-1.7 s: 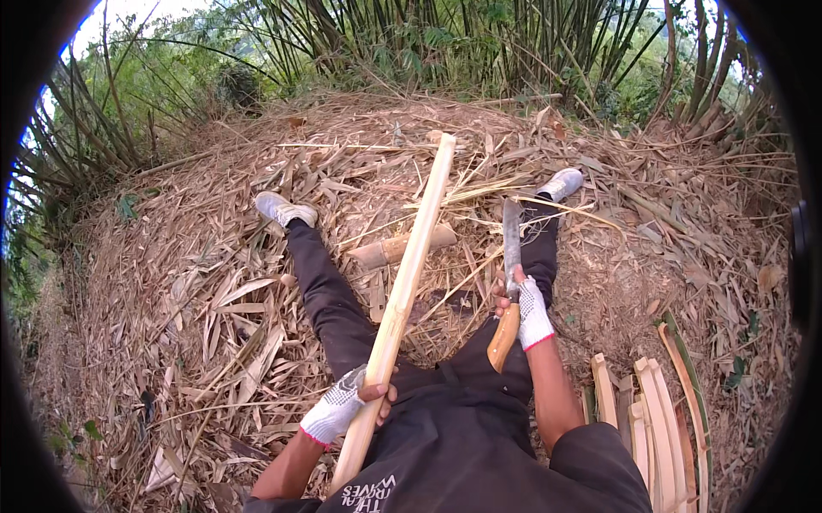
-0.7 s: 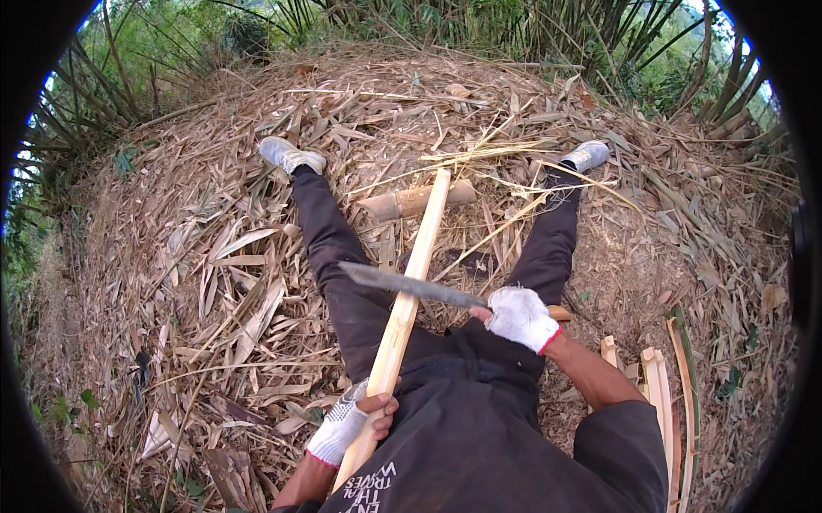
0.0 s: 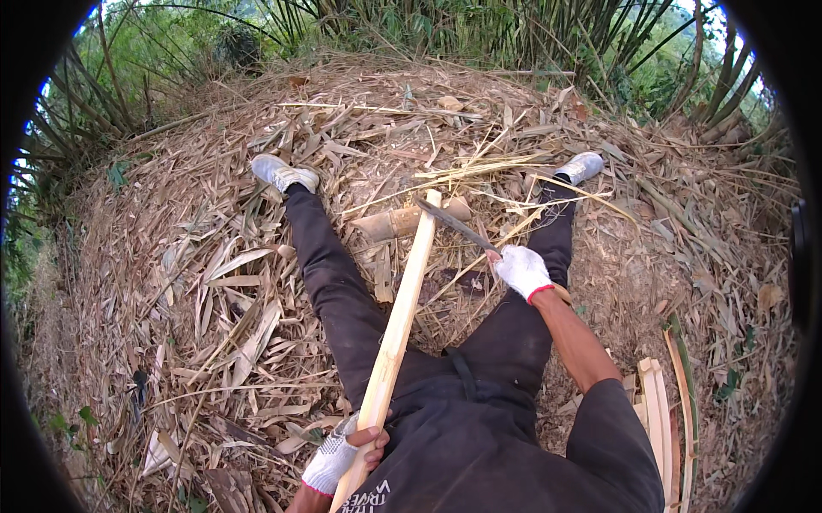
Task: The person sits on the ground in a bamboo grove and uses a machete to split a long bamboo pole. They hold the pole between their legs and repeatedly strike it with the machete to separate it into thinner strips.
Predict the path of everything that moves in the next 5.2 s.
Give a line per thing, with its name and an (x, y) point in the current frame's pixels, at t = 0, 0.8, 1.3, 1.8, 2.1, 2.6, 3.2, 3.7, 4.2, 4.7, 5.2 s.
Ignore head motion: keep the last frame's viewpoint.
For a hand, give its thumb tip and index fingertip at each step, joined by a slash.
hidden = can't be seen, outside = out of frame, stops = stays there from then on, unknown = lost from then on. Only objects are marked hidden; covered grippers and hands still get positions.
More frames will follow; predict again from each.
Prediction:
long split bamboo strip: (393, 344) (386, 352) (389, 351) (390, 345) (391, 341) (391, 352) (387, 360) (384, 364) (387, 359) (388, 348) (388, 345)
machete with wooden handle: (488, 248) (436, 328) (467, 283) (467, 268) (474, 253) (449, 325) (480, 240) (434, 351) (454, 290) (471, 245) (468, 238)
left hand: (378, 431)/(389, 418) (354, 424)/(379, 428) (355, 429)/(381, 431) (354, 432)/(380, 436) (352, 435)/(378, 438) (360, 434)/(382, 437) (358, 437)/(383, 439) (352, 433)/(377, 444) (353, 436)/(377, 446) stops
right hand: (488, 258)/(505, 268) (470, 332)/(492, 325) (483, 304)/(505, 306) (486, 274)/(507, 276) (490, 258)/(508, 264) (482, 326)/(506, 320) (489, 253)/(507, 261) (470, 353)/(491, 341) (480, 299)/(502, 297) (487, 253)/(506, 260) (477, 251)/(496, 255)

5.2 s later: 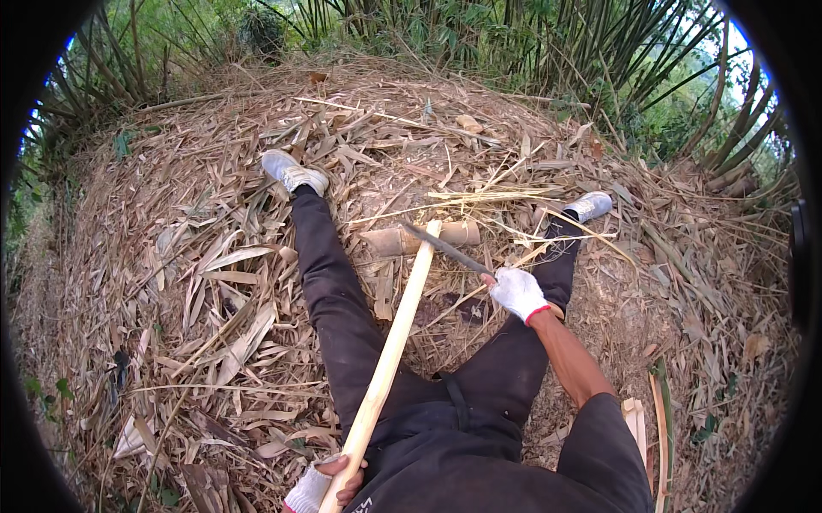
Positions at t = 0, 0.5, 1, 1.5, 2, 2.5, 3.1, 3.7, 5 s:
long split bamboo strip: (388, 366) (390, 367) (390, 372) (391, 381) (385, 404) (387, 394) (351, 362) (253, 179) (317, 187)
machete with wooden handle: (478, 267) (491, 257) (491, 261) (485, 273) (479, 303) (505, 262) (506, 264) (456, 323) (464, 349)
left hand: (339, 456)/(361, 467) (341, 459)/(363, 469) (355, 461)/(372, 466) (368, 462)/(373, 469) (379, 469)/(374, 471) (371, 474)/(364, 477) (341, 432)/(348, 437) (324, 297)/(260, 267) (328, 237)/(351, 244)
right hand: (485, 281)/(503, 287) (496, 271)/(511, 283) (495, 278)/(510, 286) (492, 289)/(509, 298) (487, 329)/(504, 332) (514, 282)/(524, 298) (510, 287)/(518, 299) (470, 355)/(484, 351) (427, 305)/(424, 292)

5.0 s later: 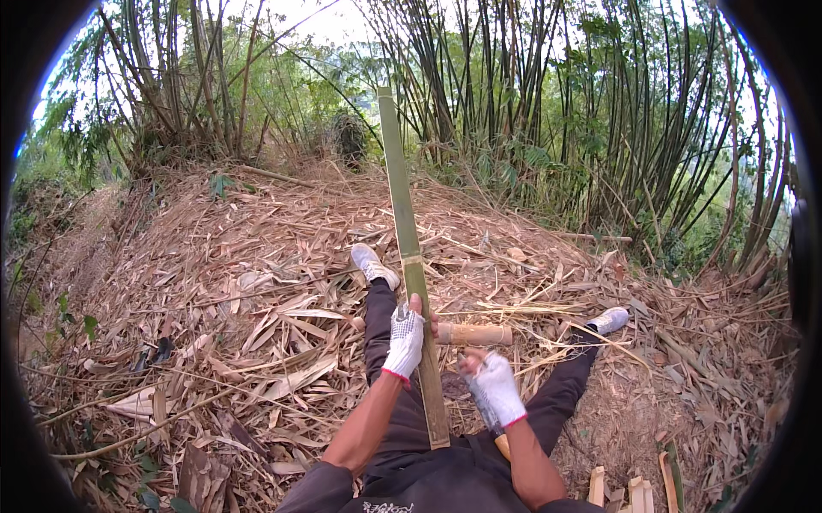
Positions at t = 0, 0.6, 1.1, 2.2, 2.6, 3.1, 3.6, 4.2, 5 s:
long split bamboo strip: (412, 264) (398, 286) (422, 330) (493, 405) (486, 396) (463, 373) (471, 354) (470, 366) (474, 387)
machete with wooden handle: (488, 413) (481, 394) (493, 418) (493, 418) (493, 418) (480, 400) (539, 396) (533, 372) (502, 395)
left hand: (413, 295)/(424, 308) (388, 270)/(399, 269) (406, 323)/(402, 309) (410, 414)/(403, 399) (409, 425)/(391, 417) (409, 428)/(391, 423) (418, 422)/(409, 430) (411, 427)/(400, 434) (400, 428)/(384, 435)
right hand: (467, 358)/(466, 353) (475, 410)/(477, 418) (607, 368)/(604, 373) (565, 385)/(556, 385) (565, 364)/(551, 365) (484, 420)/(491, 410) (544, 423)/(526, 410) (532, 395)/(528, 403) (511, 420)/(515, 427)

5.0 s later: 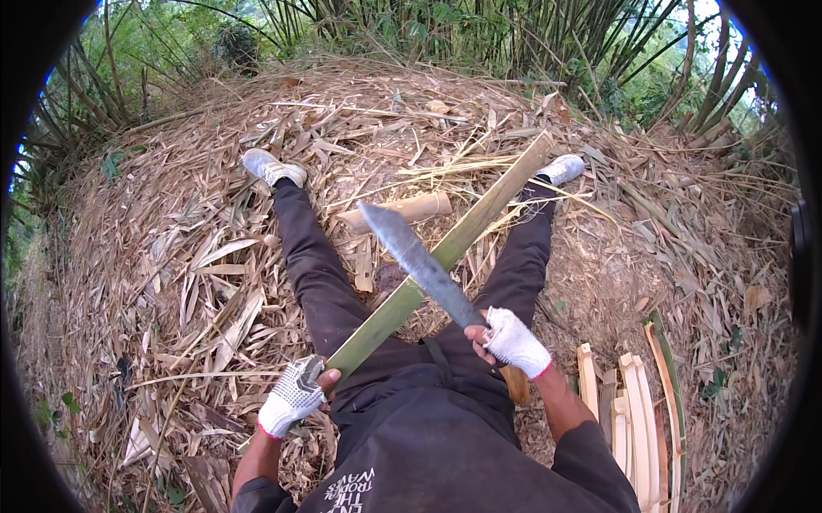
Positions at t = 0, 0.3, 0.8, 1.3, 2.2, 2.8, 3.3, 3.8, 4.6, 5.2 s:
long split bamboo strip: (414, 290) (419, 282) (422, 297) (422, 298) (426, 293) (427, 285) (421, 285) (427, 296) stops
machete with wooden handle: (450, 298) (433, 319) (480, 285) (435, 329) (467, 292) (443, 311) (449, 311) (473, 303) (457, 313) (495, 292)
left hand: (341, 371)/(330, 378) (344, 369)/(333, 380) (350, 376)/(330, 384) (349, 372)/(338, 386) (352, 370)/(333, 376) (344, 367)/(341, 385) (335, 365)/(341, 386) (336, 366)/(343, 389) (324, 363)/(344, 382) (330, 364)/(349, 382)
right hand: (470, 323)/(477, 328) (460, 348)/(469, 350) (480, 319)/(486, 328) (459, 359)/(469, 361) (475, 324)/(482, 335) (465, 339)/(472, 343) (471, 342)/(475, 345) (480, 337)/(487, 347) (479, 346)/(487, 357) (492, 331)/(494, 343)

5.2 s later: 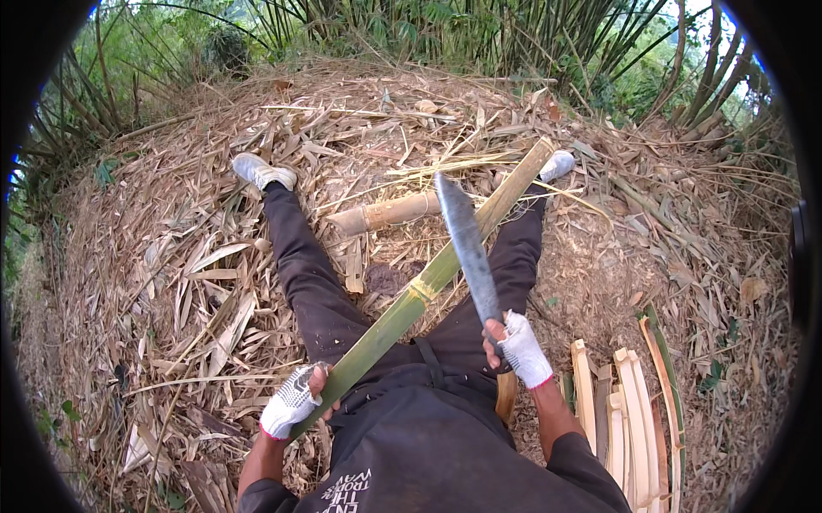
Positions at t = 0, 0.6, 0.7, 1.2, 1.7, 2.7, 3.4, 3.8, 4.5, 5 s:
long split bamboo strip: (417, 295) (422, 294) (424, 288) (425, 297) (426, 293) (441, 269) (442, 259) (444, 261) (447, 259) (448, 254)
machete with wooden handle: (482, 290) (420, 344) (440, 315) (483, 283) (458, 292) (502, 296) (403, 351) (411, 344) (438, 323) (407, 355)
left hand: (318, 366)/(339, 384) (331, 367)/(339, 380) (329, 367)/(339, 380) (337, 366)/(345, 380) (347, 358)/(345, 374) (396, 278)/(425, 286) (408, 269)/(435, 263) (414, 271)/(439, 267) (417, 274)/(442, 268) (416, 269)/(443, 260)
right hand: (480, 329)/(483, 341) (453, 359)/(462, 366) (460, 346)/(471, 355) (481, 311)/(483, 325) (467, 322)/(472, 336) (506, 326)/(502, 339) (442, 356)/(451, 370) (437, 363)/(446, 375) (452, 341)/(455, 357) (432, 380)/(442, 391)

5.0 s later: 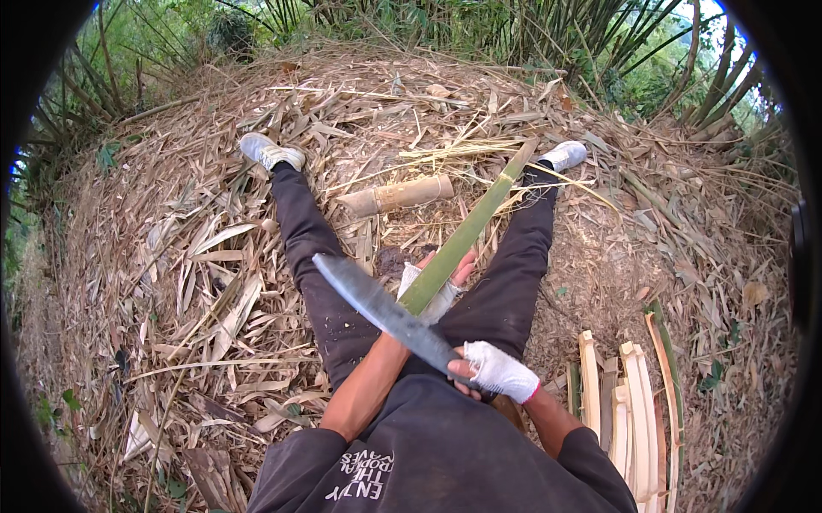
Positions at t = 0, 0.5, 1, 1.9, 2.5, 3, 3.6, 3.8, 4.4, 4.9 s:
long split bamboo strip: (465, 237) (467, 240) (477, 237) (394, 289) (360, 309) (365, 326) (371, 323) stops
machete with wooden handle: (421, 340) (432, 328) (430, 336) (528, 293) (546, 251) (525, 245) (517, 255) (491, 267) (500, 262) (499, 259)
left hand: (432, 252)/(460, 244) (429, 255)/(460, 251) (436, 265)/(463, 258) (408, 278)/(395, 268) (339, 327)/(315, 339) (319, 360)/(290, 363) (326, 359)/(296, 362) (323, 361)/(296, 357) (327, 367)/(299, 360) (326, 363)/(297, 353)
right hand: (447, 366)/(456, 378) (458, 360)/(462, 372) (453, 362)/(456, 374) (532, 319)/(520, 322) (546, 278)/(535, 287) (533, 281)/(527, 292) (527, 293)/(525, 311) (515, 302)/(515, 317) stops

